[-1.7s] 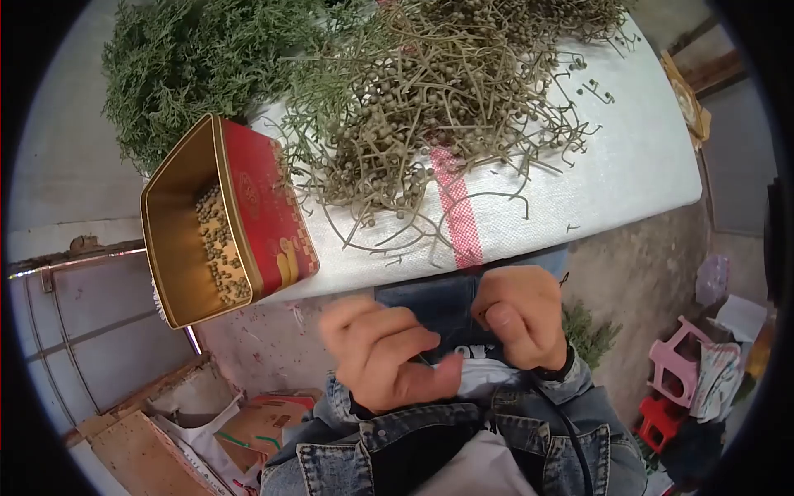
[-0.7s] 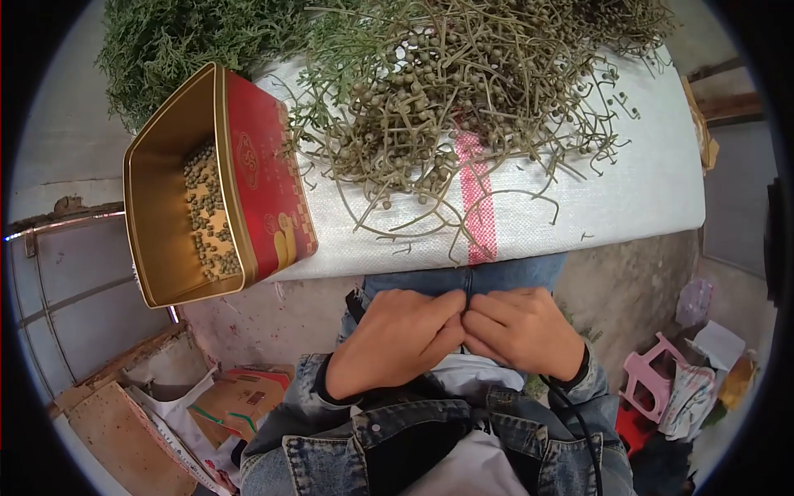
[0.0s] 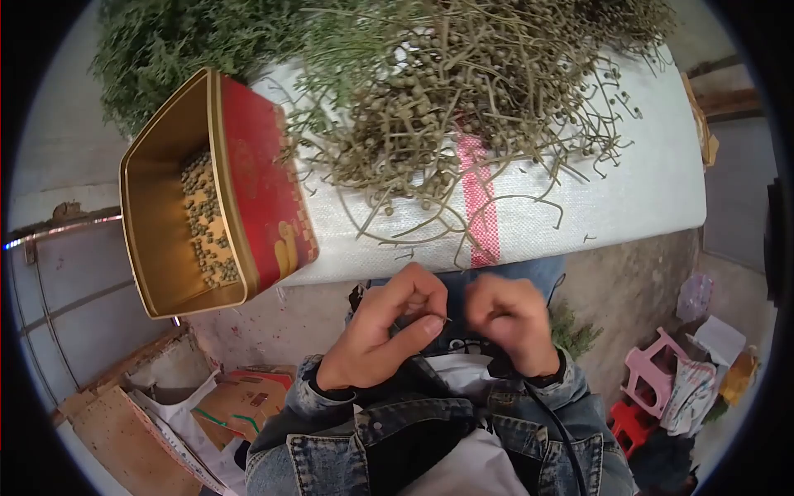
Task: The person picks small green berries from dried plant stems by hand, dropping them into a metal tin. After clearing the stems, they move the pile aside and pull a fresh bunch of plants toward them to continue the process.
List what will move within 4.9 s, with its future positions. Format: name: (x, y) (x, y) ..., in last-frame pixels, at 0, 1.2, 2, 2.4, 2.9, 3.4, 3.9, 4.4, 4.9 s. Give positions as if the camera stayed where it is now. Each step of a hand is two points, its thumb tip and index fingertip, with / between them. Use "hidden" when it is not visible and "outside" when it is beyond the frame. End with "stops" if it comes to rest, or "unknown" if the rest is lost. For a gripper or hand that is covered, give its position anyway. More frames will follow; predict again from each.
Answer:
dried sprig with green berries: hidden hidden hidden hidden hidden hidden hidden (439, 199) (507, 237)
left hand: (439, 310)/(436, 313) (437, 310)/(434, 320) (445, 323)/(443, 339) (448, 313)/(443, 338) (436, 343)/(424, 355) (367, 476)/(373, 464) (351, 315)/(356, 333) (455, 292)/(464, 313) (528, 250)/(534, 283)
right hand: (487, 316)/(484, 316) (444, 328)/(463, 318) (458, 331)/(468, 318) (460, 324)/(478, 322) (448, 350)/(469, 340) outside/(452, 482) (413, 248)/(420, 228) (466, 192)/(481, 178) (513, 287)/(524, 290)

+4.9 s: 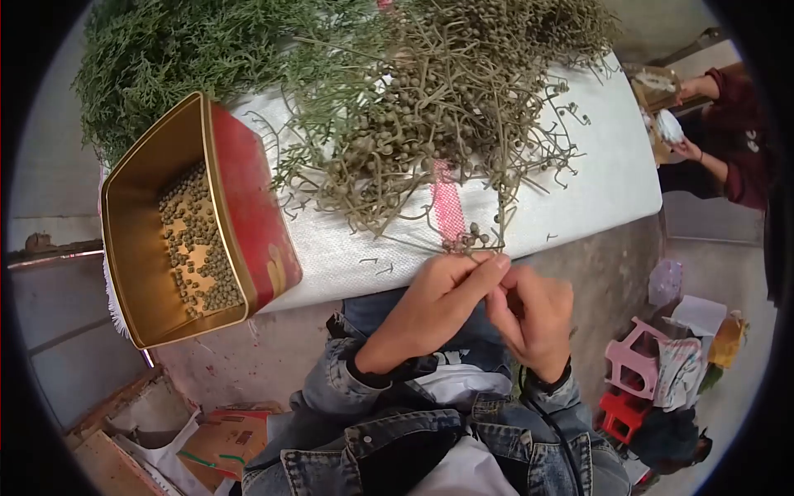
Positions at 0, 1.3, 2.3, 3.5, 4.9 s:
dried sprig with green berries: (478, 242) (488, 245) (471, 248) (502, 235) (498, 242)
left hand: (498, 250)/(507, 279) (511, 244)/(504, 289) (485, 261)/(475, 305) (486, 240)/(495, 268) (494, 273)/(491, 302)
right hand: (489, 286)/(500, 287) (506, 282)/(512, 288) (552, 225)/(541, 234) (508, 247)/(505, 262) (529, 242)/(512, 275)

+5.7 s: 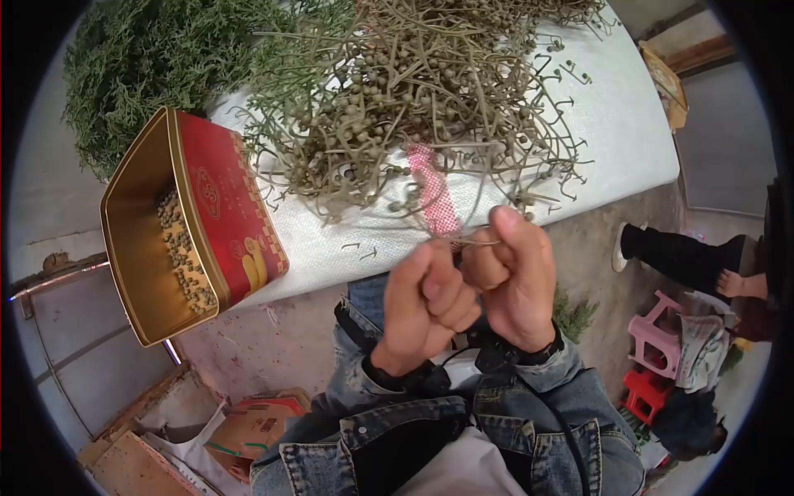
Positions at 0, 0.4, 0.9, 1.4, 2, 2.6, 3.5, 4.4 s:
dried sprig with green berries: (486, 238) (490, 210) (497, 192) (498, 170) (495, 208) (456, 179) (453, 207) hidden
left hand: (411, 241)/(425, 293) (467, 276)/(480, 319) (479, 210)/(500, 219) (431, 171)/(486, 164) (485, 178)/(496, 202) (478, 169)/(487, 203) (473, 170)/(483, 208) (489, 210)/(469, 227)
right hand: (516, 213)/(505, 257) (467, 228)/(481, 251) (476, 221)/(501, 234) (490, 182)/(512, 202) (496, 239)/(506, 244) (503, 292)/(498, 291) (486, 237)/(484, 253) (489, 219)/(517, 237)

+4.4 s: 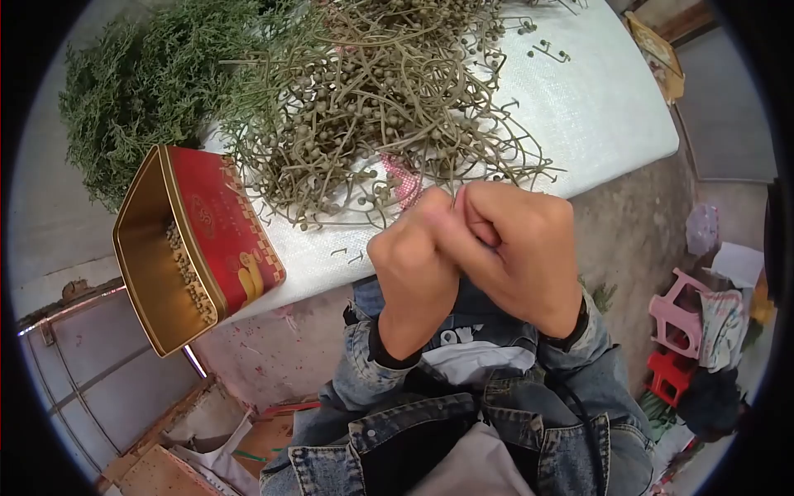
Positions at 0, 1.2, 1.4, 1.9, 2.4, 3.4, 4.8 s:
dried sprig with green berries: hidden (433, 222) (445, 223) (456, 216) (463, 220) (438, 229) hidden
left hand: (462, 205)/(442, 224) (447, 182)/(441, 225) (454, 185)/(444, 223) (457, 203)/(441, 228) (474, 177)/(465, 213) (463, 194)/(443, 221) (417, 257)/(388, 263)
right hand: (455, 215)/(488, 230) (542, 227)/(515, 252) (511, 220)/(501, 240) (454, 230)/(485, 234) (475, 265)/(482, 279) (459, 203)/(506, 220) (503, 258)/(505, 284)

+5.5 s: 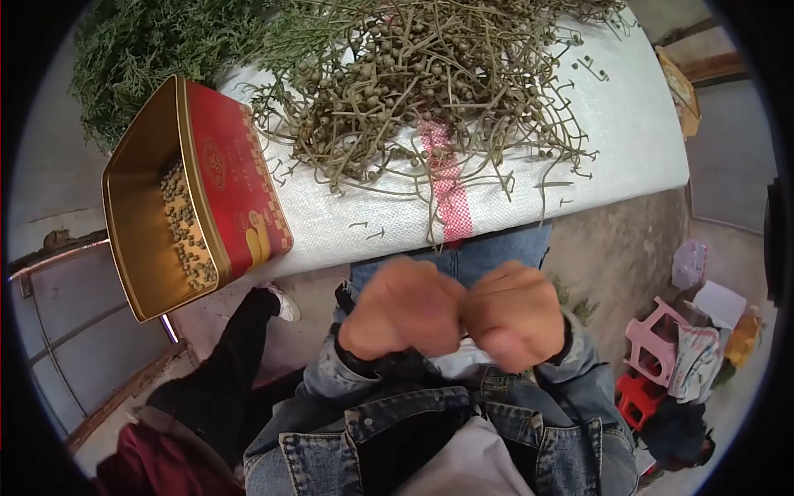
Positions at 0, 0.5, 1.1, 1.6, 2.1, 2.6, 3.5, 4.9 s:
left hand: (442, 299)/(421, 340) (110, 318)/(151, 328) (118, 232)/(132, 196) (210, 403)/(226, 355) (398, 314)/(375, 327) (396, 307)/(384, 322) (375, 309)/(380, 308) (359, 302)/(364, 303)
right hand: (466, 347)/(477, 337) (467, 293)/(470, 303) (393, 290)/(420, 289) (385, 327)/(416, 318) (391, 331)/(425, 316) (405, 324)/(438, 317) (386, 316)/(408, 307) (402, 330)/(375, 310)

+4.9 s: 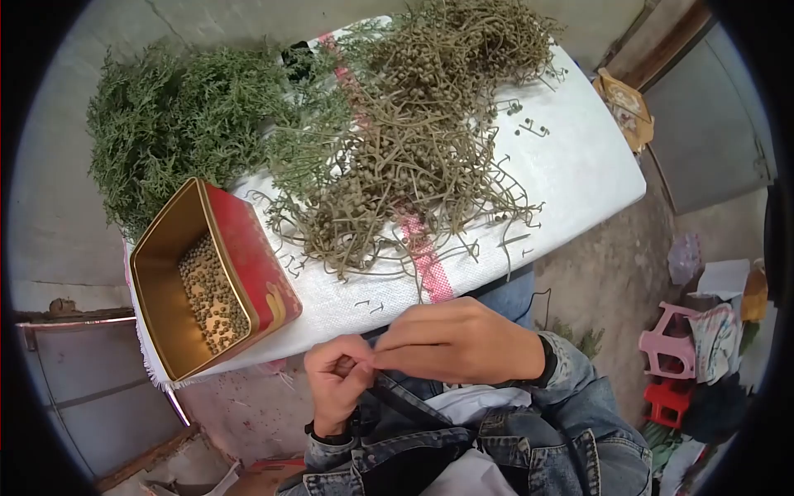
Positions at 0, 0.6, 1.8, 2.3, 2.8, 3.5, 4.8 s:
short dried sprig with green berries: hidden hidden hidden (398, 286) (405, 307) (411, 305) (416, 316)
left hand: (370, 360)/(374, 360) (411, 339)/(412, 334) (366, 248)/(346, 232) (382, 301)/(382, 288) (390, 302)/(394, 314) (402, 292)/(407, 317) (400, 295)/(409, 320)
right hand: (404, 371)/(381, 356) (423, 326)/(424, 319) (446, 299)/(456, 326) (411, 302)/(422, 322) (406, 331)/(421, 341) (408, 314)/(408, 339) (406, 336)/(417, 345)

